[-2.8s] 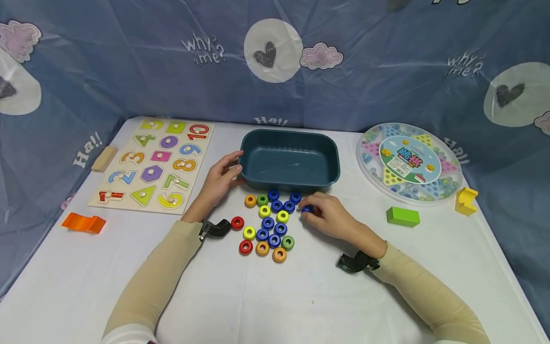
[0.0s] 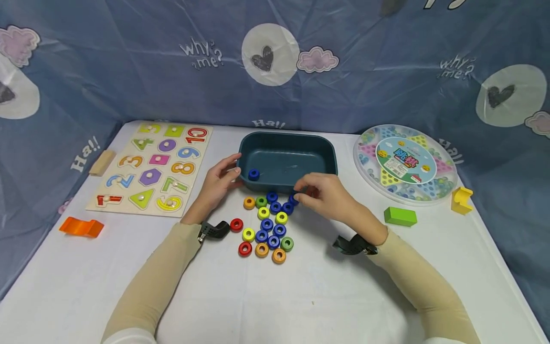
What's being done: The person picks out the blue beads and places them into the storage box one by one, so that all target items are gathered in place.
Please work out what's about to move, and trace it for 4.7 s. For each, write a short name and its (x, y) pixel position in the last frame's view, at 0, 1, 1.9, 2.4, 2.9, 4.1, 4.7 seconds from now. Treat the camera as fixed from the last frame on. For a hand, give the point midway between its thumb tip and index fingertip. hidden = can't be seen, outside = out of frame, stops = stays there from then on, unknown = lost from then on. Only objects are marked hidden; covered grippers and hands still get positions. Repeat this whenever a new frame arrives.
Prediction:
blue ring bead: (293, 200) (296, 202) (280, 168) (269, 173) stops
right hand: (289, 194) (293, 206) (272, 168) (263, 170) (263, 169) (282, 213) (282, 209)

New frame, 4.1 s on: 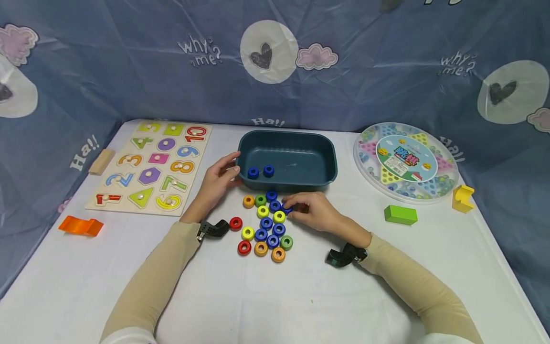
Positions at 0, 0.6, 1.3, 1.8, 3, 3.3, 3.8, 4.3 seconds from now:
blue ring bead: (287, 207) (288, 205) (277, 155) (279, 168) (275, 171) stops
right hand: (281, 212) (281, 207) (269, 156) (272, 168) (275, 198) (276, 229) (279, 234) (280, 228)

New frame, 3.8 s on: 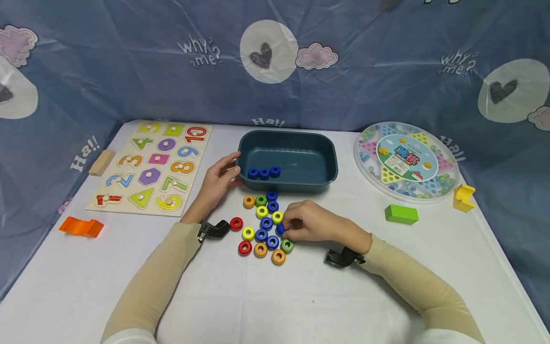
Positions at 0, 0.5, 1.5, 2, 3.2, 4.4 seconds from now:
blue ring bead: (281, 228) (285, 226) (281, 157) (283, 164) stops
blue ring bead: (272, 196) (272, 196) (272, 196) (272, 196) (271, 196) (284, 202)
right hand: (280, 234) (280, 228) (275, 157) (279, 164) (269, 204) (275, 204)

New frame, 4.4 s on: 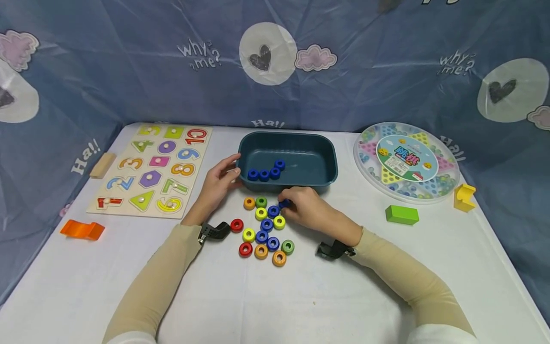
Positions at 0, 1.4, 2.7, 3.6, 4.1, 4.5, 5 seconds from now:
blue ring bead: (284, 204) (289, 169) stops
blue ring bead: (273, 211) (273, 211) (273, 211) (273, 212) (274, 206) (272, 175) (293, 161)
right hand: (275, 206) (284, 171) (269, 208) (270, 214) (269, 211) (268, 179) (288, 162)

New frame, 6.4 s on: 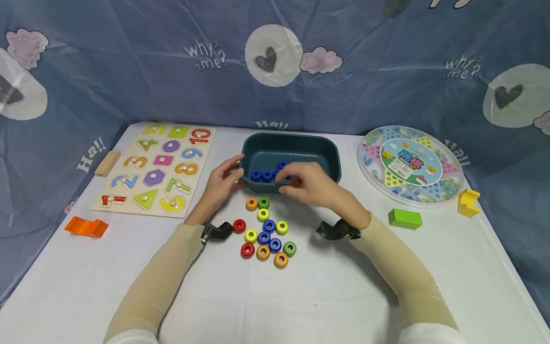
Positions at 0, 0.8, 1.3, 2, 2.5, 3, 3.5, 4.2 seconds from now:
blue ring bead: (269, 226) (269, 225) (283, 189) (300, 169) (294, 164) stops
right hand: (273, 186) (262, 229) (278, 192) (300, 175) (295, 172) (275, 187) (254, 236) (254, 234)

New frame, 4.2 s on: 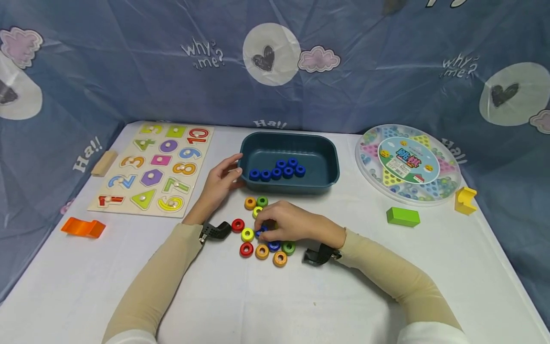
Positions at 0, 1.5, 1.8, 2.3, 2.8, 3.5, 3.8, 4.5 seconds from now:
blue ring bead: (261, 232) (302, 166) stops
blue ring bead: (274, 245) (274, 245) (274, 245) (274, 244) (273, 247) (288, 172) (301, 166) (308, 172)
right hand: (253, 234) (294, 164) (283, 170) (264, 247) (265, 249) (281, 178) (296, 164) (300, 172)

